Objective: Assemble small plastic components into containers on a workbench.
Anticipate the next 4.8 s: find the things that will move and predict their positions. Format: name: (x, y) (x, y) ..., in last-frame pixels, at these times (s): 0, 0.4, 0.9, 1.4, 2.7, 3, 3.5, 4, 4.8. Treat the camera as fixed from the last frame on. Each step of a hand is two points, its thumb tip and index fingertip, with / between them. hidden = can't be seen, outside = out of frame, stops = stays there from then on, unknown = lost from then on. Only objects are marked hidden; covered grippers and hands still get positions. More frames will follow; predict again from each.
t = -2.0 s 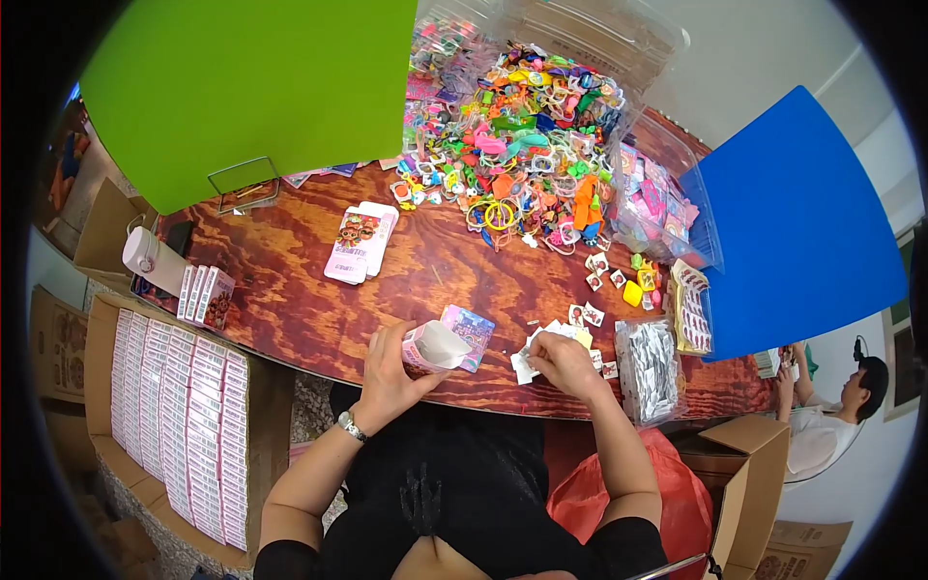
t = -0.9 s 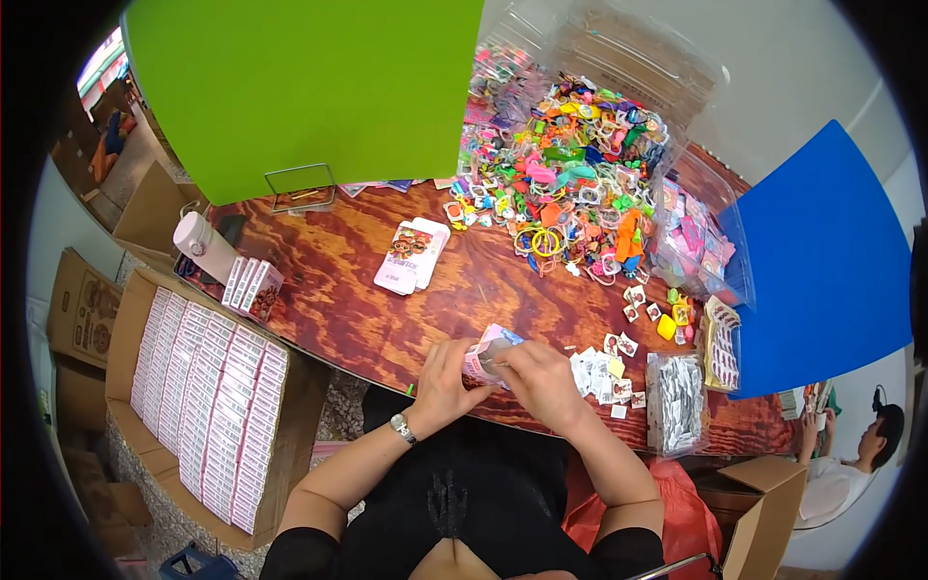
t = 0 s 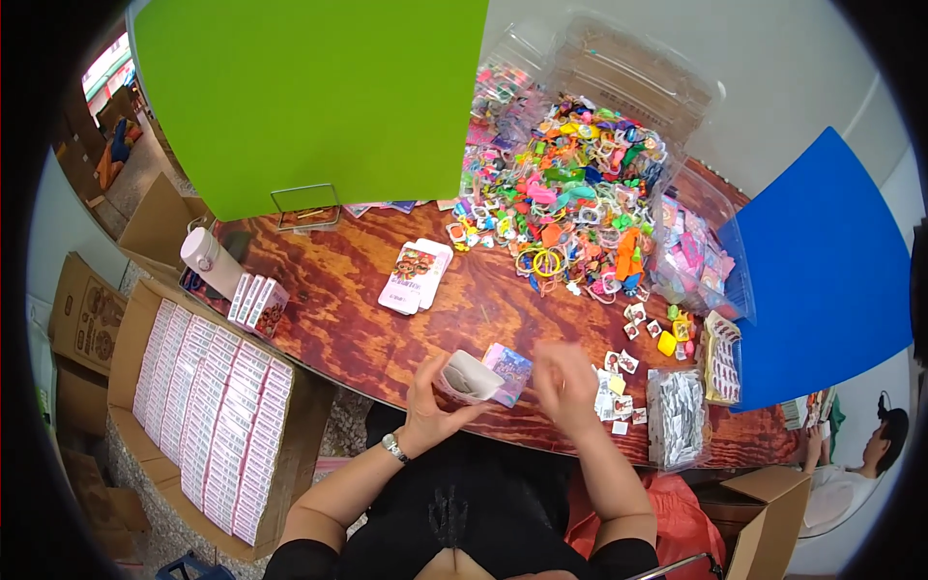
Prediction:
pink printed carton: (465, 378) (463, 375) (466, 372) (464, 369) (483, 369) (488, 369) (482, 380) (480, 376) (477, 333)
yellow plastic ring: (547, 262) (547, 262) (543, 258) (557, 242) hidden hidden hidden hidden hidden
small purple plastic toy: hidden hidden hidden hidden hidden hidden hidden (551, 275) (512, 268)
left hand: (483, 410)/(443, 360) (478, 403)/(438, 345) (481, 400)/(445, 341) (482, 396)/(446, 337) (494, 400)/(470, 342) (493, 402)/(473, 340) (491, 411)/(467, 351) (492, 407)/(467, 346) (494, 358)/(456, 315)
right hand: (534, 359)/(540, 346) (545, 276)/(573, 263) (547, 268)/(557, 248) (566, 239)/(561, 238) (617, 78)/(619, 70) (580, 228)/(575, 221) (557, 286)/(567, 270) (550, 280)/(555, 268) (512, 281)/(508, 267)

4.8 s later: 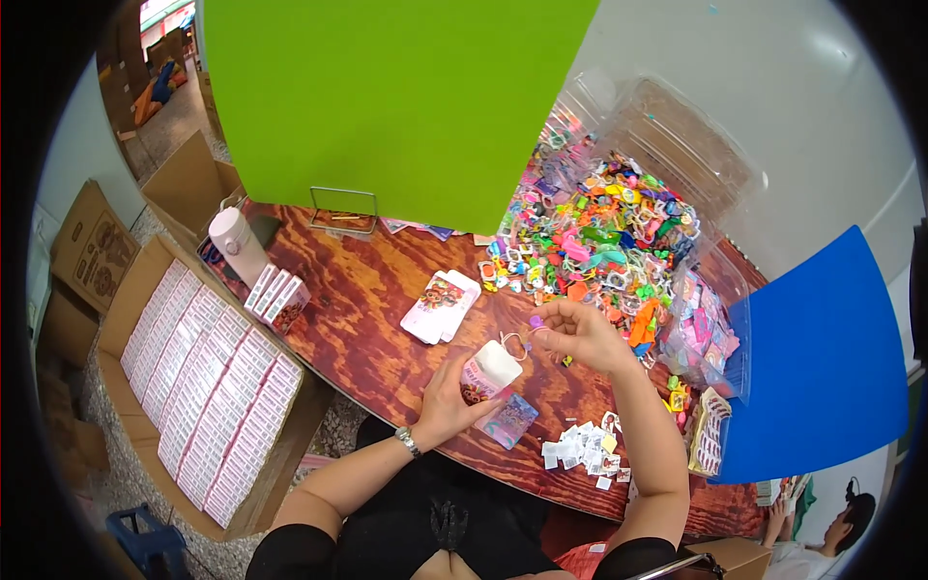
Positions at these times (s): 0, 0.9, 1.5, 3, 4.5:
pink printed carton: (489, 374) (472, 375) (470, 398) (471, 395) (467, 406)
left hand: (501, 401)/(472, 353) (491, 406)/(451, 344) (487, 421)/(465, 377) (483, 416)/(444, 356) (468, 431)/(455, 377)
right hand: (534, 335)/(532, 319) (499, 391)/(503, 373) (487, 406)/(492, 380) (489, 407)/(496, 376) (481, 418)/(474, 383)

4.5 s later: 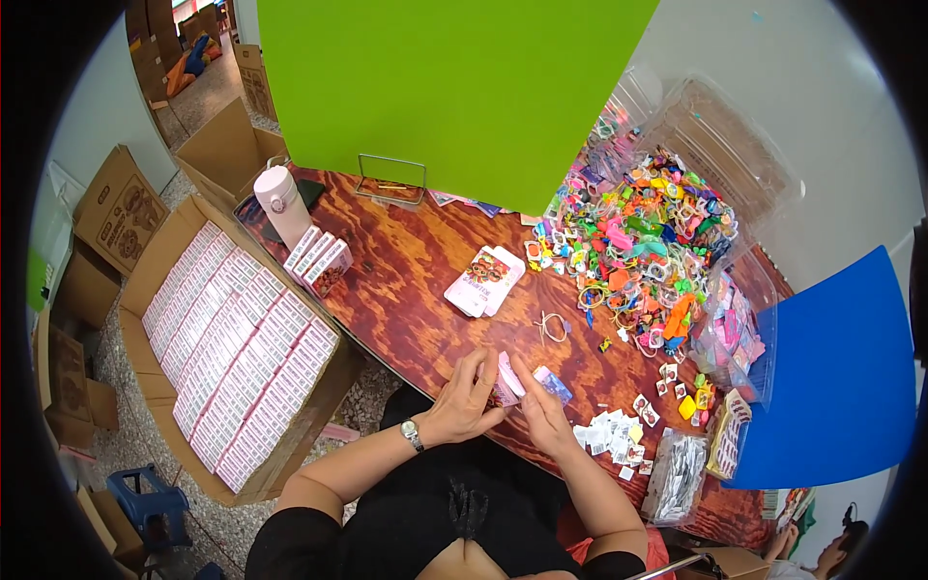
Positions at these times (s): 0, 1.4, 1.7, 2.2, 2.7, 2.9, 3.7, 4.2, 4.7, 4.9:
pink printed carton: (506, 380) (500, 380) (495, 379) (494, 381) (485, 370) (482, 372) (335, 262) (339, 261) (332, 270) (332, 270)
pink printed carton: (481, 280) (481, 280) (481, 280) (481, 280) (481, 280) (481, 280) (481, 280) (479, 283) (470, 345) (472, 356)
left hand: (502, 407)/(497, 350) (504, 405)/(489, 345) (502, 402)/(495, 350) (488, 402)/(501, 365) (490, 398)/(496, 351) (475, 394)/(467, 337) (337, 269)/(312, 233) (354, 269)/(331, 233) (484, 338)/(482, 328) (492, 357)/(480, 328)
right hand: (519, 393)/(514, 357) (520, 395)/(517, 382) (519, 394)/(516, 382) (513, 400)/(513, 376) (495, 385)/(505, 345) (492, 381)/(498, 345) (476, 351)/(490, 309) (478, 323)/(481, 313) (475, 409)/(463, 394) (475, 423)/(462, 412)

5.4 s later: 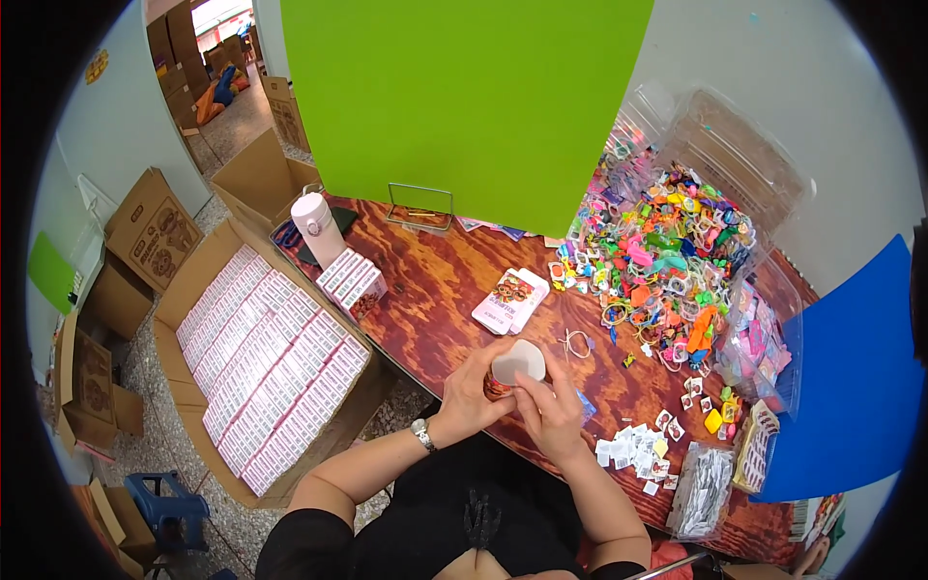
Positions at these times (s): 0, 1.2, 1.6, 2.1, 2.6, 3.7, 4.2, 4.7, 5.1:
pink printed carton: (512, 370) (517, 384) (516, 386) (521, 389) (516, 382) (519, 393) (511, 394) (517, 395) (514, 385)
shiny blue-purple card: (584, 406) (584, 406) (584, 406) (584, 406) (584, 406) (588, 392) (535, 392) (539, 393) (516, 381)
left hand: (518, 393)/(504, 347) (510, 403)/(512, 352) (511, 403)/(503, 352) (512, 405)/(504, 351) (514, 430)/(473, 347) (522, 418)/(500, 380) (523, 419)/(501, 376) (521, 421)/(510, 377) (517, 410)/(499, 368)
right hand: (519, 389)/(522, 372) (522, 391)/(525, 376) (526, 397)/(530, 377) (516, 401)/(531, 368) (545, 387)/(543, 364) (616, 395)/(621, 386) (569, 394)/(570, 384) (569, 398)/(569, 386) (573, 370)/(573, 350)

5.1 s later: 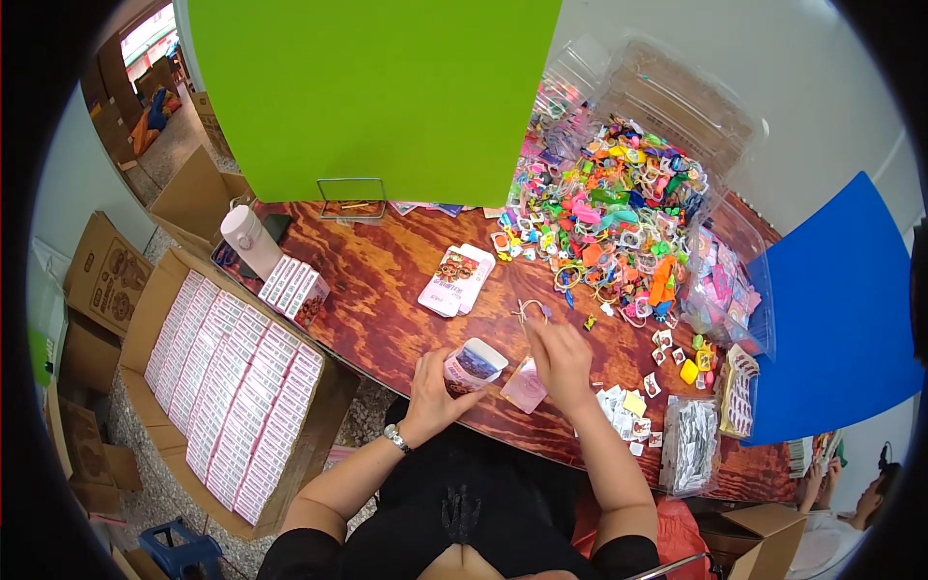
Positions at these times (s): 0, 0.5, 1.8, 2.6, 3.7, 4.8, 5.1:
pink printed carton: (471, 368) (471, 369) (489, 364) (497, 365) (511, 385) (516, 392) (517, 393)
shiny blue-purple card: (476, 362) (474, 364) (494, 347) (502, 359) (515, 381) (521, 388) (523, 389)
thin white cord bracelet: (534, 312) (571, 308) (500, 352) hidden hidden hidden hidden
left hand: (482, 392)/(456, 352) (480, 396)/(455, 354) (502, 390)/(476, 346) (496, 389)/(480, 342) (507, 413)/(500, 357) (514, 419)/(510, 364) (516, 419)/(511, 366)
right hand: (532, 343)/(528, 322) (582, 310)/(581, 297) (505, 350)/(502, 333) (539, 363)/(543, 338) (647, 385)/(648, 372) (578, 421)/(582, 405) (577, 423)/(578, 410)

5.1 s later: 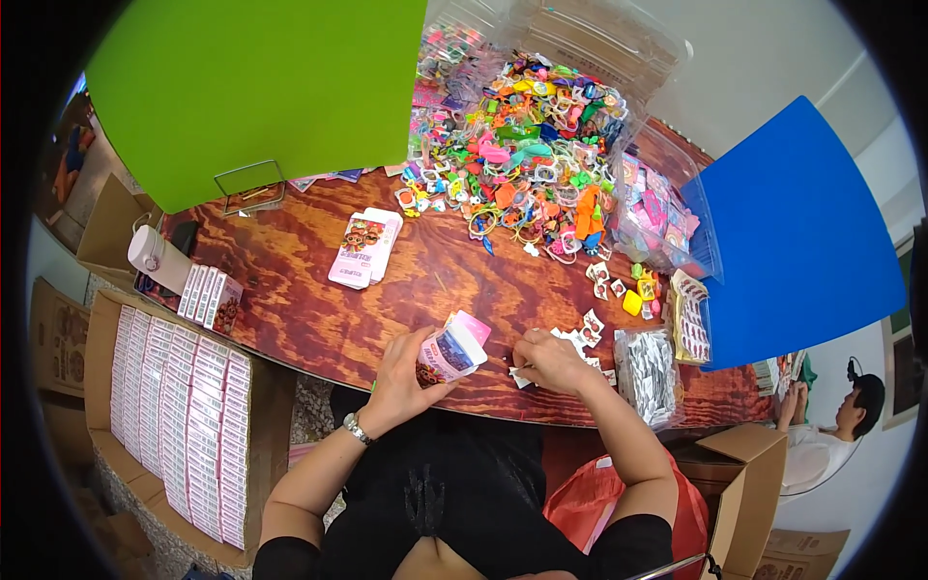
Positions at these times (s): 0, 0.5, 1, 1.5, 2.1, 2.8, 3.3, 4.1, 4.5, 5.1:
shiny blue-purple card: (454, 349) (464, 340) (464, 332) (452, 343) (454, 348) hidden hidden hidden hidden hidden
small white sachet: (518, 362) (533, 356) (471, 329) hidden hidden hidden hidden hidden hidden hidden
left hand: (453, 382)/(434, 328) (461, 373)/(441, 326) (464, 368)/(435, 315) (466, 375)/(435, 324) (462, 378)/(442, 331) (459, 377)/(426, 322) (453, 375)/(417, 313) (449, 374)/(409, 309) (444, 368)/(410, 306) (454, 374)/(419, 313)
right hand: (521, 373)/(520, 359) (524, 342)/(524, 331) (476, 349)/(476, 323) (474, 358)/(473, 342) (473, 363)/(465, 343) (461, 363)/(459, 343) (459, 351)/(453, 337) (459, 353)/(451, 329) (454, 358)/(450, 327) (446, 365)/(444, 326)

